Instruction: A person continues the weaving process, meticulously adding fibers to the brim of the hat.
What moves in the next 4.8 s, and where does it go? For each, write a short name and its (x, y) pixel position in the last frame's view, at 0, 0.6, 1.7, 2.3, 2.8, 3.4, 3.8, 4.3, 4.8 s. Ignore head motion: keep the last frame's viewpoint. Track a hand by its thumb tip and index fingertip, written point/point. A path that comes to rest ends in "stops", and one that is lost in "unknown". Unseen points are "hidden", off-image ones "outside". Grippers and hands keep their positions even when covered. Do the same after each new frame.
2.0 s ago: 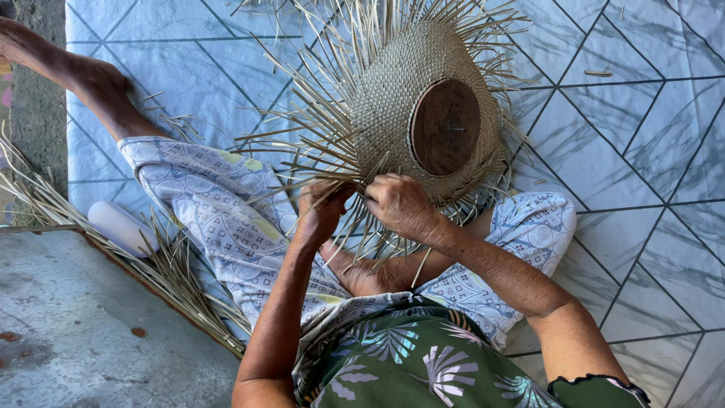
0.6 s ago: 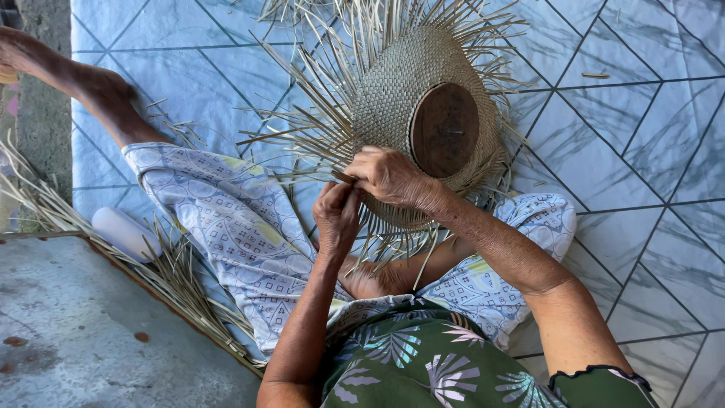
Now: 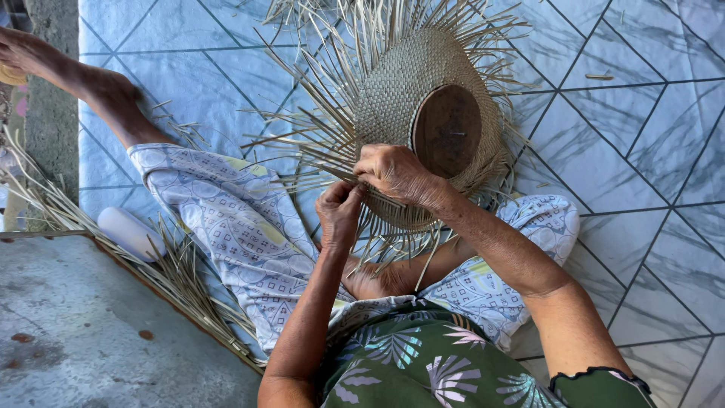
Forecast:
right hand: (359, 179)/(361, 178) (368, 188)/(357, 180) (359, 202)/(367, 193) (364, 166)/(368, 165) (361, 192)/(360, 195) (356, 182)/(358, 186) (344, 174)/(350, 174) (374, 192)/(373, 195) (363, 184)/(362, 184)

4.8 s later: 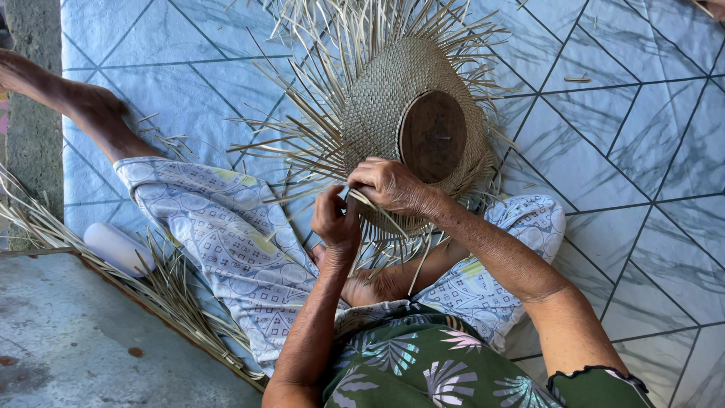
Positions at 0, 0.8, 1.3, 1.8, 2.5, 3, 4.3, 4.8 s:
right hand: (352, 190)/(351, 190) (354, 200)/(358, 199) (348, 189)/(349, 192) (338, 181)/(343, 187) (336, 176)/(342, 180) (360, 195)/(359, 198) (352, 199)/(360, 199) (345, 186)/(345, 183)

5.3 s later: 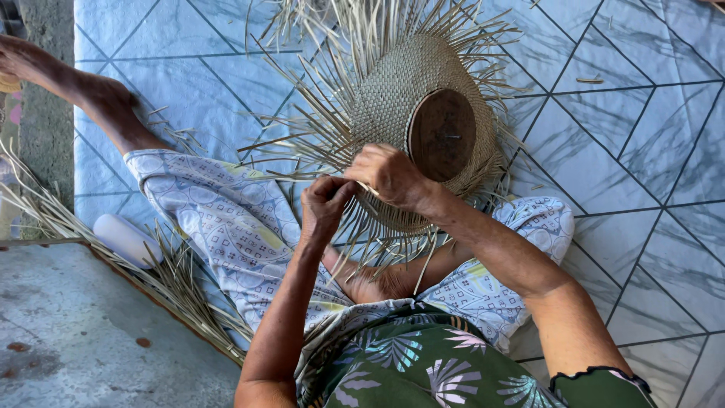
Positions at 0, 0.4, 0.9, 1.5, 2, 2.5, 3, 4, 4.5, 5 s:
right hand: (349, 178)/(354, 184) (356, 181)/(358, 183) (351, 169)/(353, 169) (363, 178)/(353, 172) (355, 188)/(360, 177) (358, 186)/(360, 188) (353, 178)/(348, 173) (358, 176)/(360, 179) (349, 170)/(351, 169) (359, 175)/(351, 168)

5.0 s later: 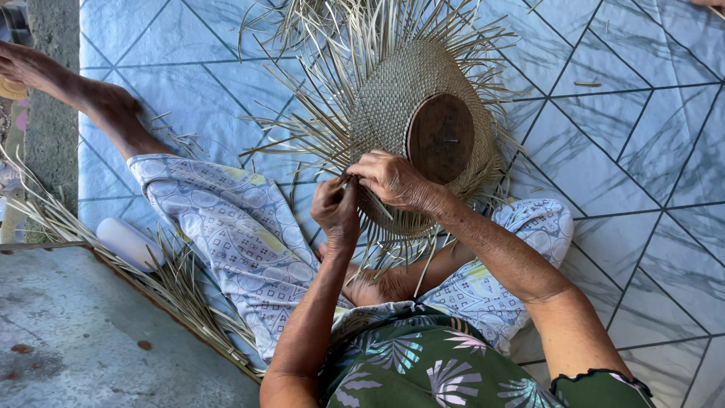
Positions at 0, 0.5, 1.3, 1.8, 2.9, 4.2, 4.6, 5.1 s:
left hand: (353, 178)/(348, 179) (338, 162)/(342, 184) (347, 177)/(344, 180) (340, 177)/(342, 183) (350, 178)/(349, 178) (347, 178)/(339, 182) stops
right hand: (357, 181)/(349, 173) (351, 199)/(343, 171) (350, 169)/(359, 162) (349, 182)/(347, 185) (343, 172)/(348, 170) (347, 201)/(356, 189) (352, 167)/(355, 163) (338, 179)/(339, 176)

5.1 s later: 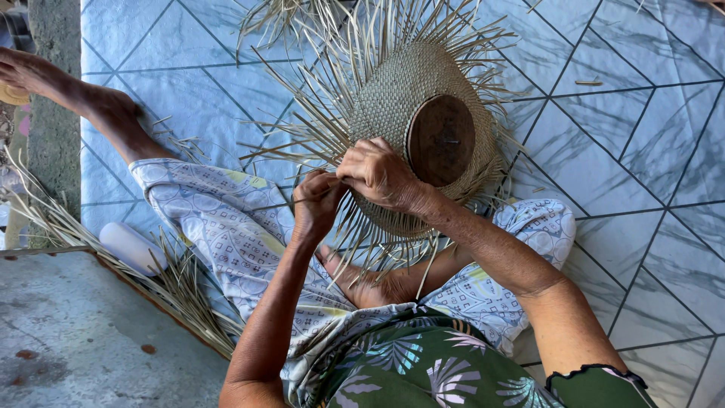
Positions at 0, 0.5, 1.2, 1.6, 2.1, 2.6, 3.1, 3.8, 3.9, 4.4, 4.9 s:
left hand: (347, 180)/(347, 179) (352, 179)/(352, 181) (353, 176)/(350, 177) (353, 175)/(349, 177) (350, 173)/(343, 180) (342, 178)/(345, 175) (342, 170)/(341, 176) (352, 176)/(347, 180) (350, 174)/(348, 178) (353, 173)/(350, 178) (353, 163)/(352, 174)
right hand: (341, 182)/(342, 178) (342, 169)/(346, 169) (347, 170)/(350, 169) (367, 185)/(362, 186) (351, 189)/(348, 181) (359, 188)/(364, 188) (348, 172)/(348, 171) (340, 161)/(339, 162) (343, 163)/(346, 160) (330, 155)/(335, 157) (366, 188)/(367, 190)

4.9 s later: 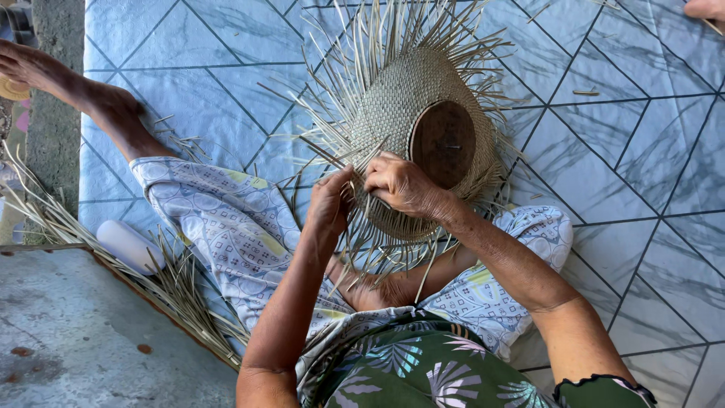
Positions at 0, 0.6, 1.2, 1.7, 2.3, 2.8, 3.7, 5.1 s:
left hand: (356, 167)/(354, 177) (356, 170)/(343, 169) (347, 177)/(348, 173) (346, 174)/(347, 178) (348, 175)/(344, 175) (346, 170)/(346, 175) (348, 171)/(351, 164) (348, 158)/(337, 171)
right hand: (369, 191)/(370, 193) (356, 173)/(357, 171) (357, 190)/(362, 190) (352, 172)/(346, 171) (341, 162)/(336, 163) (353, 171)/(352, 173) (347, 166)/(348, 162) (352, 181)/(349, 178)

